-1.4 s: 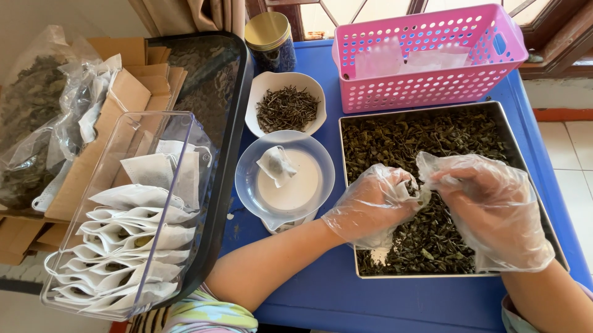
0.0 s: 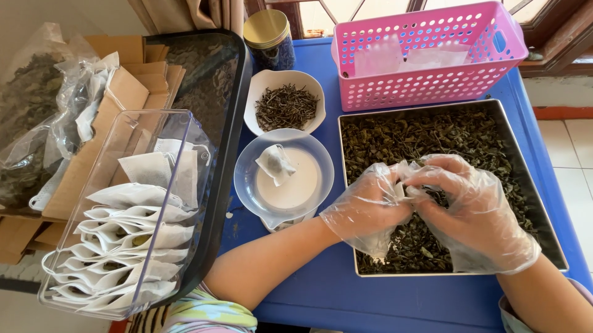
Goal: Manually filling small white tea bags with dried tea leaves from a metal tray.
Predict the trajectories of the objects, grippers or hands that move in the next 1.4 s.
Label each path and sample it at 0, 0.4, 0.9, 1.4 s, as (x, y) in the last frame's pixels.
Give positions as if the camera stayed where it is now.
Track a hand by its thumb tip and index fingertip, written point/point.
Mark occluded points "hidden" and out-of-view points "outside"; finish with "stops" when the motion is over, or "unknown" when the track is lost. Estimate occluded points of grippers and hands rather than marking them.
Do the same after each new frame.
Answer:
small white tea bag: (399, 188) (402, 182) (407, 180) (415, 176)
left hand: (415, 201)/(423, 194) (416, 194)/(412, 166) (416, 193)/(409, 158) (412, 175)/(419, 180)
right hand: (418, 199)/(413, 183) (425, 184)/(422, 179) (425, 182)/(419, 177) (443, 178)/(427, 170)

